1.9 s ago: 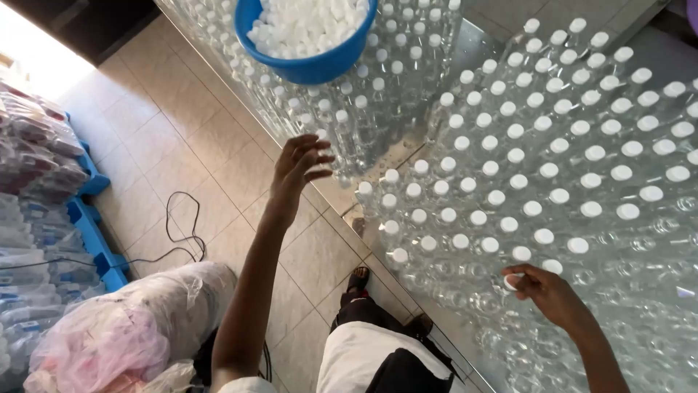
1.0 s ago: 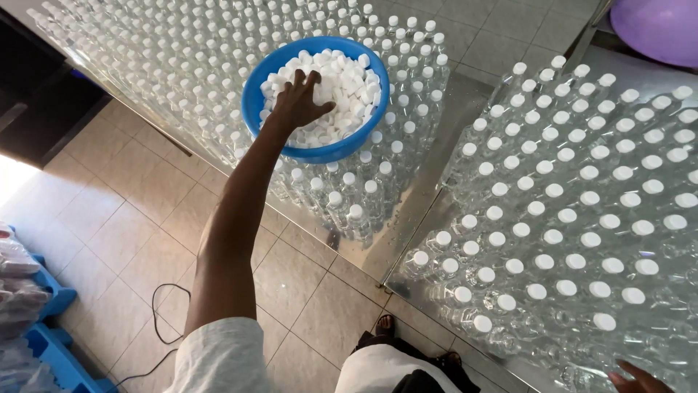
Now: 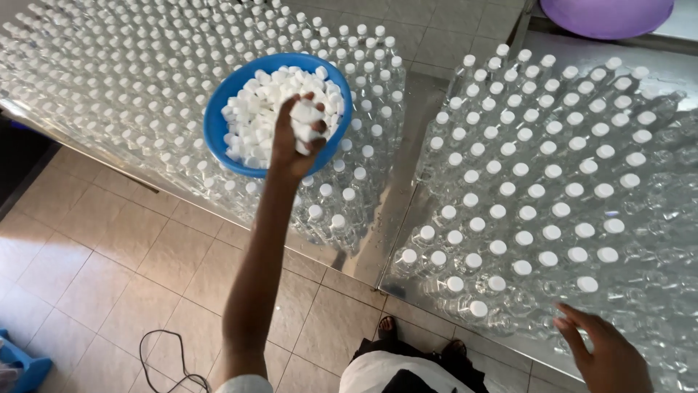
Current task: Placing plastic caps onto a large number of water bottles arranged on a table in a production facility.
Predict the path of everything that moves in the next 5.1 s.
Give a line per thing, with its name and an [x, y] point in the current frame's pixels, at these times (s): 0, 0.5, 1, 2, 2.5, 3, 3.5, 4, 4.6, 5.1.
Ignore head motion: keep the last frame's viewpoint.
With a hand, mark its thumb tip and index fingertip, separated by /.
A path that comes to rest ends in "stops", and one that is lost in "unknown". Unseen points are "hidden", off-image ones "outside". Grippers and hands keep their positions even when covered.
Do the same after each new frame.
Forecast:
handful of white bottle caps: [306, 122] [477, 303] [531, 370] outside outside outside [510, 389] [516, 377] outside [523, 392]
white bottle cap: hidden hidden [544, 349] [552, 280] [529, 288] [560, 289] [543, 282] [546, 279] [551, 287] [551, 287]
white bottle cap: hidden hidden hidden hidden hidden hidden hidden hidden [591, 378] [586, 316]
left hand: [296, 96]/[309, 96] [490, 272]/[512, 282] [530, 319]/[551, 346] [542, 371]/[543, 376] [509, 364]/[515, 363] [509, 363]/[514, 364] [515, 354]/[517, 361] [515, 338]/[524, 351] [547, 355]/[551, 361] [527, 355]/[525, 359]
right hand: [560, 323]/[557, 303] [507, 307]/[508, 284] [542, 363]/[548, 340] [552, 284]/[547, 282] [533, 298]/[522, 284] [557, 296]/[553, 282] [545, 284]/[532, 275] [548, 284]/[544, 264] [570, 366]/[556, 345] [572, 318]/[571, 295]

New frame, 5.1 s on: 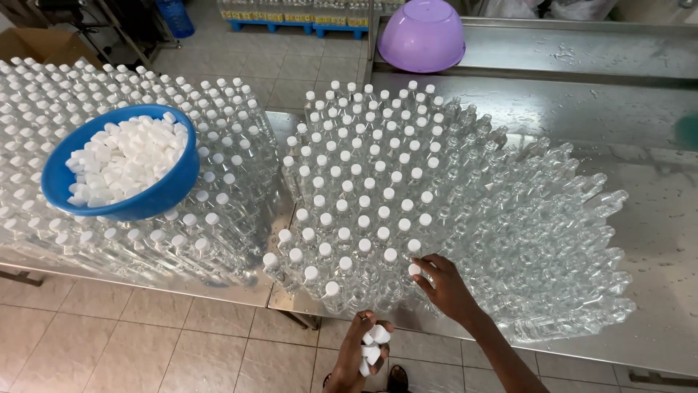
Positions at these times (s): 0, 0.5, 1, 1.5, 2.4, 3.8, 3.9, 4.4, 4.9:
handful of white bottle caps: [373, 348] [378, 344] [385, 336] [380, 350] [371, 344] [374, 365] [369, 365] [349, 351] [345, 362]
white bottle cap: hidden hidden hidden [392, 332] [391, 286] stops
white bottle cap: hidden hidden hidden hidden hidden [377, 333] [378, 334] [372, 272] [372, 270]
left hand: [372, 314]/[373, 319] [376, 312]/[378, 317] [382, 308]/[391, 306] [379, 319]/[394, 312] [367, 317]/[382, 316] [372, 325]/[389, 326] [368, 323]/[383, 314] [339, 318]/[363, 324] [340, 328]/[355, 327]
right hand: [416, 278]/[412, 260] [412, 268]/[408, 269] [413, 267]/[411, 260] [387, 334]/[383, 325] [392, 293]/[386, 284] [378, 330]/[369, 329] [374, 333]/[365, 329] [364, 280]/[367, 264] [365, 272]/[366, 272]

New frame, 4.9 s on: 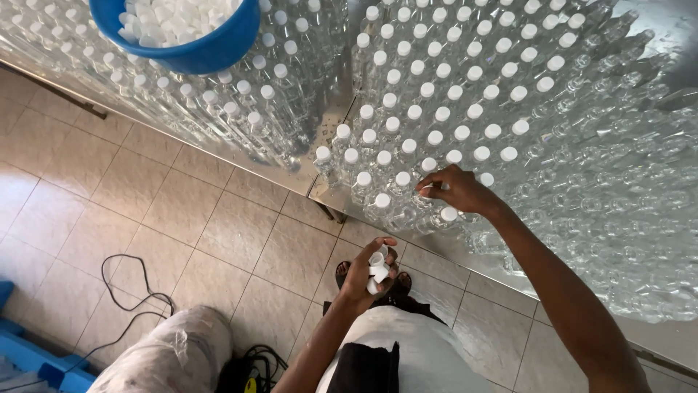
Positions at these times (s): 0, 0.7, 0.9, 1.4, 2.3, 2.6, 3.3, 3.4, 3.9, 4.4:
handful of white bottle caps: [377, 271] [385, 265] [384, 265] [377, 265] [364, 267] [376, 273] [445, 282] [457, 283] [475, 285] [492, 280]
white bottle cap: hidden hidden hidden hidden hidden hidden [498, 255] [521, 241] [516, 236] [531, 237]
left hand: [380, 240]/[395, 243] [379, 232]/[399, 243] [378, 231]/[398, 244] [374, 232]/[389, 245] [370, 236]/[379, 248] [386, 243]/[394, 258] [452, 251]/[462, 268] [462, 253]/[474, 268] [471, 255]/[485, 265] [482, 243]/[505, 261]
right hand: [418, 192]/[417, 191] [391, 293]/[389, 268] [383, 282]/[385, 265] [408, 230]/[416, 221] [408, 215]/[405, 208] [410, 236]/[422, 215] [490, 262]/[496, 246] [517, 246]/[518, 232] [511, 238]/[510, 229] [521, 243]/[518, 223]

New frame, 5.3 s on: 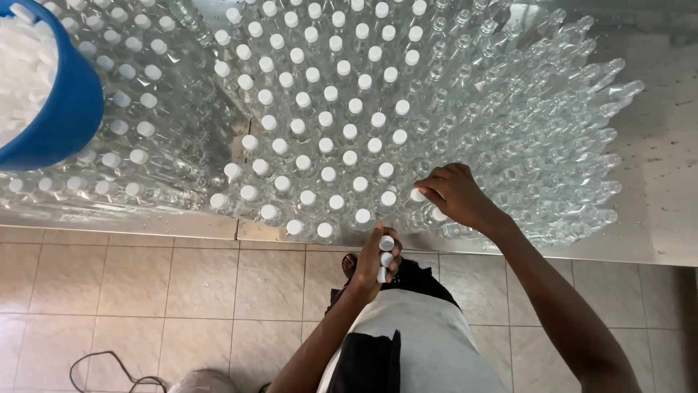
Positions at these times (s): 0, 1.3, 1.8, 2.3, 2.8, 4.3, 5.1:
handful of white bottle caps: [385, 257] [414, 240] [403, 239] [404, 242] [409, 234] hidden hidden
white bottle cap: hidden [424, 212] [425, 170] [424, 166] stops
white bottle cap: hidden hidden hidden hidden [404, 243] [381, 269] [407, 241]
left hand: [377, 224]/[398, 237] [436, 214]/[441, 217] [410, 202]/[422, 206] [412, 207]/[421, 213] [416, 219]/[419, 200] [390, 225]/[399, 227] [406, 198]/[415, 200]
right hand: [421, 191]/[419, 189] [435, 218]/[416, 204] [422, 179]/[418, 163] [420, 168]/[419, 169] [419, 168]/[414, 167] [440, 181]/[433, 180] [439, 209]/[436, 189]

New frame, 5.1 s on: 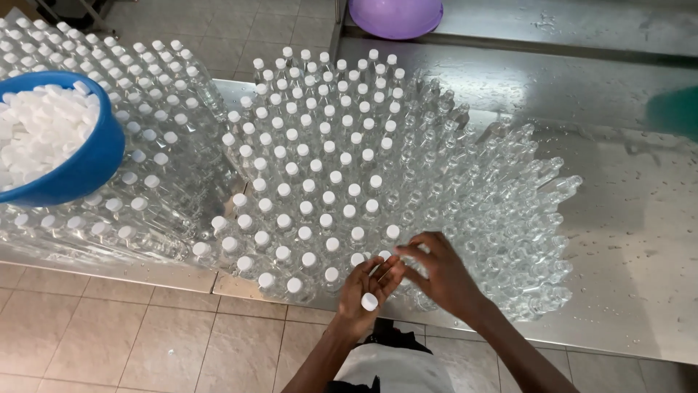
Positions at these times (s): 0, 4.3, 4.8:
handful of white bottle caps: hidden [96, 118] [297, 197]
white bottle cap: [370, 301] hidden [411, 207]
left hand: [371, 259]/[379, 261] [59, 97]/[94, 87] [289, 169]/[311, 178]
right hand: [399, 271]/[396, 252] [386, 214]/[385, 204] [338, 197]/[339, 180]

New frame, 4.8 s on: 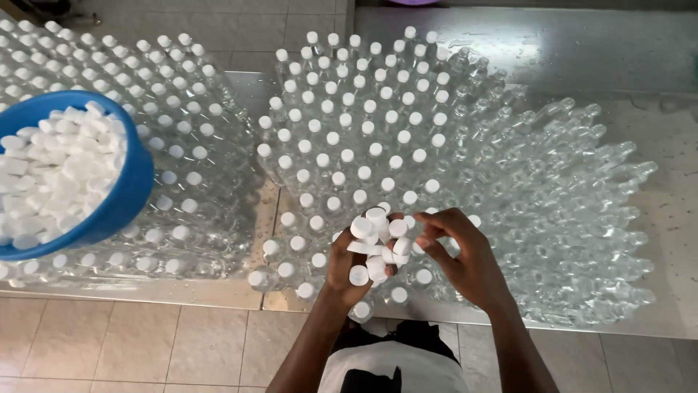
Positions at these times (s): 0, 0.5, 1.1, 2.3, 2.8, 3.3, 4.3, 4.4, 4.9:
handful of white bottle caps: [376, 245] [441, 251] [427, 259] [433, 270] [441, 288] [432, 288] [439, 273] [441, 272] [442, 294]
white bottle cap: hidden [474, 242] [521, 208] [478, 195] [484, 199] stops
white bottle cap: hidden hidden hidden hidden [450, 260] [471, 182] [449, 201] [451, 199] [458, 201]
left hand: [363, 213]/[388, 220] [429, 232]/[450, 216] [406, 250]/[426, 224] [415, 254]/[438, 238] [428, 266]/[450, 252] [420, 275]/[436, 256] [428, 260]/[445, 245] [433, 259]/[450, 245] [437, 264]/[456, 259]
right hand: [420, 239]/[417, 218] [470, 249]/[468, 223] [513, 214]/[511, 196] [475, 199]/[472, 192] [453, 275]/[436, 260] [469, 196]/[458, 173] [446, 200]/[441, 198] [447, 197]/[443, 196] [444, 281]/[429, 268]

